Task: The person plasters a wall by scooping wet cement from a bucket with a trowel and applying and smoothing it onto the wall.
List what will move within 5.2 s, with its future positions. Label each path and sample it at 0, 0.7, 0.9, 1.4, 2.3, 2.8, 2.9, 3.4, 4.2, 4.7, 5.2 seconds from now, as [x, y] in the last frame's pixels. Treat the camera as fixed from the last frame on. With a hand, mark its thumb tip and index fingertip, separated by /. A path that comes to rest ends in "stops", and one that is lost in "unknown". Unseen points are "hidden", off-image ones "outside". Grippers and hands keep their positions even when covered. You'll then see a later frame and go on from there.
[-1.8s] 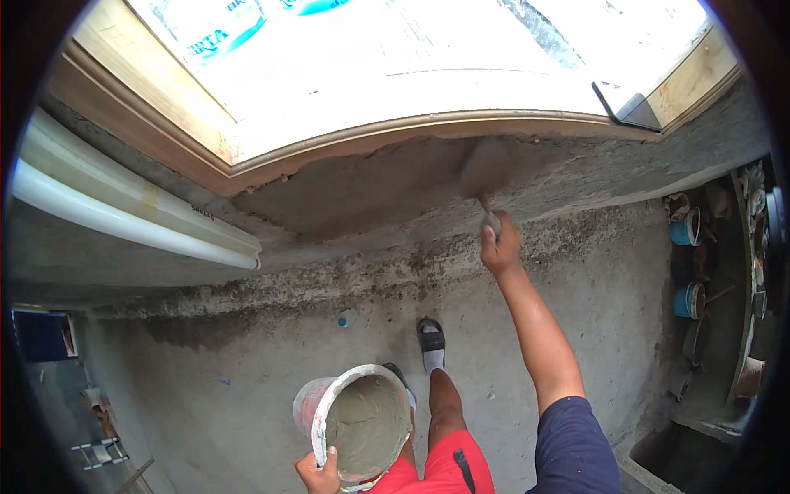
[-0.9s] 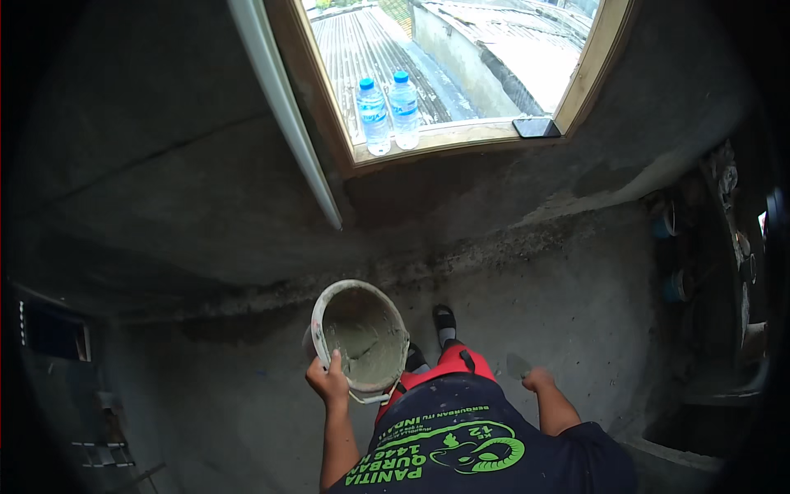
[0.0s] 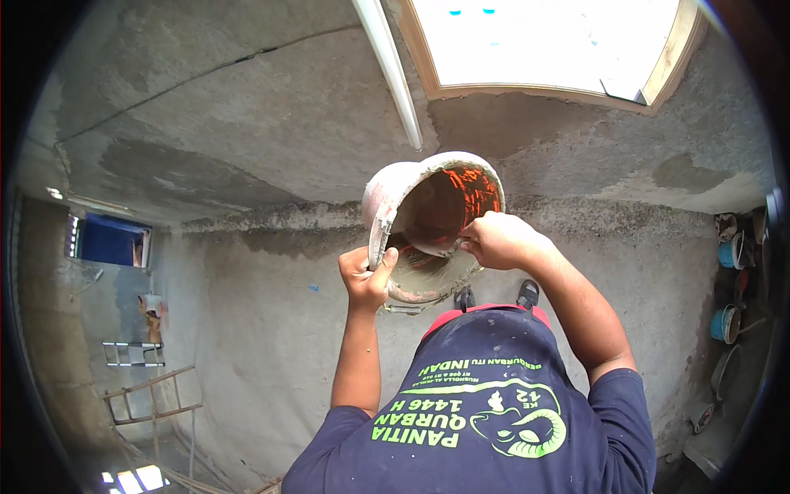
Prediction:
cement-coated plastic bucket: [434, 226] [447, 206] [459, 224] [496, 260] [484, 277] [486, 283] [483, 288] [485, 292] [475, 278] [474, 285] [457, 284]
pointed metal trowel: [442, 245] [507, 257] [551, 230] [550, 187] [527, 169] [567, 176] [561, 190] [540, 194] [589, 275] [565, 272] [556, 254]
left hand: [394, 250]/[377, 275] [399, 224]/[395, 241] [422, 238]/[416, 260] [472, 269]/[470, 284] [466, 287]/[459, 301] [470, 296]/[463, 309] [467, 300]/[460, 315] [468, 305]/[462, 321] [451, 293]/[450, 310] [448, 296]/[442, 318] [434, 295]/[432, 309]
right hand: [467, 246]/[470, 243] [559, 265]/[535, 283] [585, 267]/[558, 271] [553, 208]/[555, 198] [538, 192]/[543, 180] [564, 198]/[570, 190] [562, 217]/[567, 209] [552, 220]/[558, 212] [606, 291]/[596, 296] [594, 301]/[567, 308] [570, 273]/[560, 281]

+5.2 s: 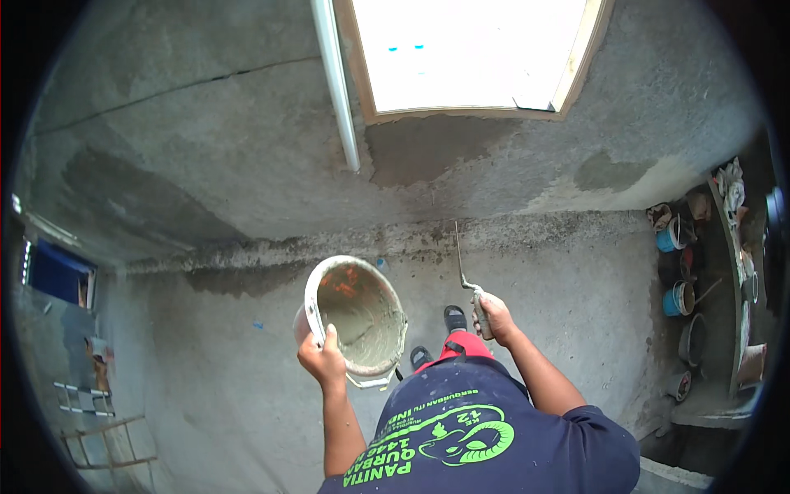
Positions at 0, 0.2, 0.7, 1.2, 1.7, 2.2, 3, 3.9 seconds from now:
cement-coated plastic bucket: [353, 316] [359, 323] [388, 309] [404, 304] [392, 292] [405, 318] [449, 307] [374, 322]
pointed metal trowel: [464, 277] [466, 256] [460, 193] [487, 299] [506, 306] [426, 328] stops
left hand: [330, 328]/[330, 341] [340, 333]/[338, 345] [374, 321]/[366, 335] [390, 316]/[383, 328] [363, 313]/[360, 330] [374, 344]/[365, 367] [413, 337]/[394, 364] [335, 339]/[337, 349]
right hand: [481, 294]/[472, 303] [471, 282]/[470, 285] [458, 212]/[462, 209] [483, 313]/[488, 319] [522, 322]/[523, 322] [462, 324]/[462, 315] [463, 320]/[461, 321] [471, 333]/[454, 353]

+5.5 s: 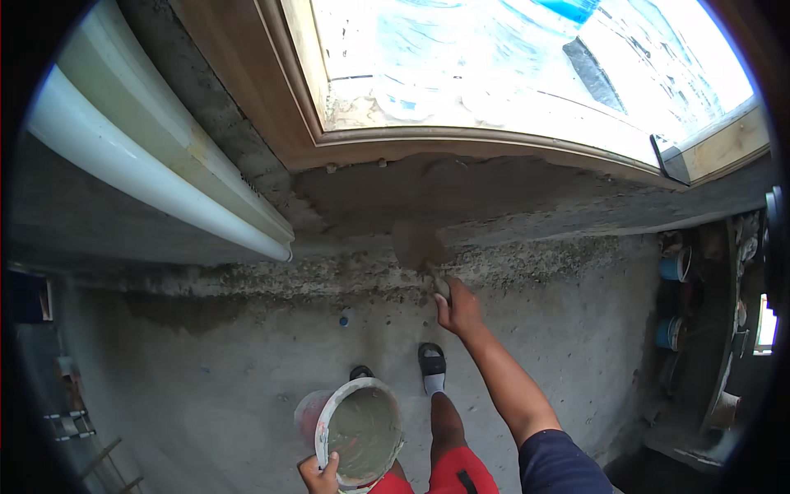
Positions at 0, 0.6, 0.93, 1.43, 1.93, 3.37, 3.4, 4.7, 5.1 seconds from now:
cement-coated plastic bucket: [353, 430] [350, 427] [361, 432] [356, 435] [358, 437] [268, 445] [262, 448] outside outside
pointed metal trowel: [421, 251] [414, 232] [430, 210] [447, 194] [441, 189] [490, 402] [475, 415] outside outside
left hand: [338, 454]/[333, 468] [329, 454]/[327, 465] [344, 456]/[336, 472] [341, 459]/[333, 474] [343, 461]/[336, 476] [245, 479]/outside [239, 481]/outside outside outside
right hand: [440, 290]/[449, 271] [440, 280]/[449, 261] [434, 259]/[448, 242] [445, 250]/[458, 232] [453, 252]/[466, 232] [514, 450]/[514, 426] [511, 462]/[509, 435] outside outside

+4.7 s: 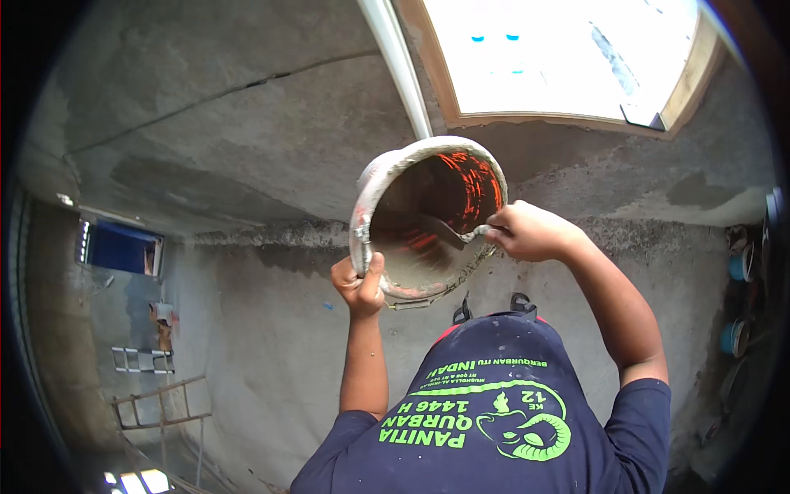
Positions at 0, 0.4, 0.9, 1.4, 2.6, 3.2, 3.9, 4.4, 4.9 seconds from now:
cement-coated plastic bucket: [428, 219] [428, 219] [435, 216] [431, 216] [426, 231] [432, 261] [470, 314] [459, 310] [468, 316]
pointed metal trowel: [449, 235] [430, 233] [433, 233] [416, 224] [416, 264] [503, 263] [518, 168] [526, 167] [509, 171]
left hand: [377, 254]/[373, 276] [368, 256]/[369, 269] [369, 249]/[365, 272] [376, 244]/[369, 269] [374, 253]/[358, 276] [405, 276]/[402, 289] [450, 328]/[443, 339] [442, 325]/[436, 335] [450, 329]/[444, 339]
right hand: [487, 241]/[494, 245] [469, 240]/[477, 247] [475, 248]/[486, 238] [448, 245]/[455, 240] [463, 261]/[469, 271] [525, 295]/[515, 295] [507, 203]/[515, 191] [521, 201]/[528, 191] [510, 202]/[519, 191]

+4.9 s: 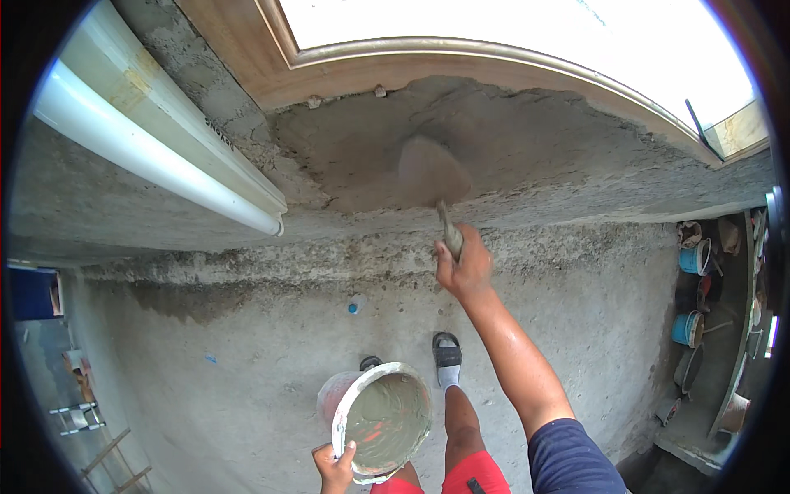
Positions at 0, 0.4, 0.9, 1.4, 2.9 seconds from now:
cement-coated plastic bucket: [378, 419] [373, 418] [374, 420] [378, 423] [281, 458]
pointed metal trowel: [436, 184] [449, 228] [418, 216] [454, 230] [508, 275]
left hand: [353, 445]/[348, 456] [351, 444]/[349, 453] [353, 446]/[345, 460] [358, 446]/[351, 459] [253, 488]/[253, 480]
right hand: [436, 242]/[453, 224] [449, 268]/[463, 250] [445, 261]/[456, 240] [464, 268]/[476, 252] [512, 342]/[525, 318]

